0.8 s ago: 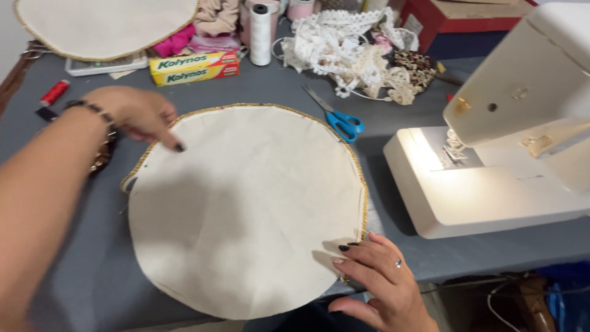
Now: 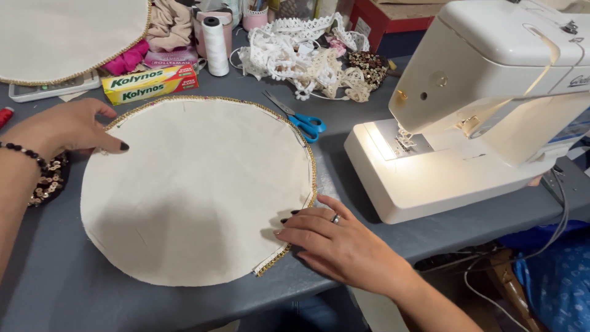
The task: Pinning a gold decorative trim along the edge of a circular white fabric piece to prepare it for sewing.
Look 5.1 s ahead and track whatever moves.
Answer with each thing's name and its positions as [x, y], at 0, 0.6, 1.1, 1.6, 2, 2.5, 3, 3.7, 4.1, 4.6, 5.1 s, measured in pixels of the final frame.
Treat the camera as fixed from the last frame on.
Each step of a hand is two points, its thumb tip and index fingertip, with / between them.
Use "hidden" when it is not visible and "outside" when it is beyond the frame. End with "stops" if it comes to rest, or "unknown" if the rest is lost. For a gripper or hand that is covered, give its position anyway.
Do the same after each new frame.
white fabric circle with partly pinned gold trim: [197, 191] [205, 186] [206, 193] stops
white fabric circle with full gold edging: [60, 35] [60, 35] [60, 35] [60, 35] [60, 35] [60, 35] [56, 17] outside outside [72, 33] [72, 35]
bundle of white lace trim: [297, 55] [297, 55] [297, 55] [297, 55] [306, 51] [310, 50] [303, 52] stops
left hand: [124, 147]/[111, 119] [107, 155]/[112, 131] [91, 162]/[101, 135] [143, 104]/[155, 99] [283, 67]/[267, 44] [284, 67]/[282, 65] [101, 75]/[99, 83] outside [31, 9]/outside [151, 97]/[140, 101] [224, 115]/[222, 109]
right hand: [298, 253]/[281, 233] [308, 252]/[297, 227] [309, 253]/[302, 221] [312, 248]/[308, 218] [312, 246]/[312, 218] [312, 243]/[312, 217] [305, 238]/[308, 215] [304, 238]/[307, 216] [304, 237]/[306, 216] [308, 242]/[306, 217] [305, 243]/[305, 219]

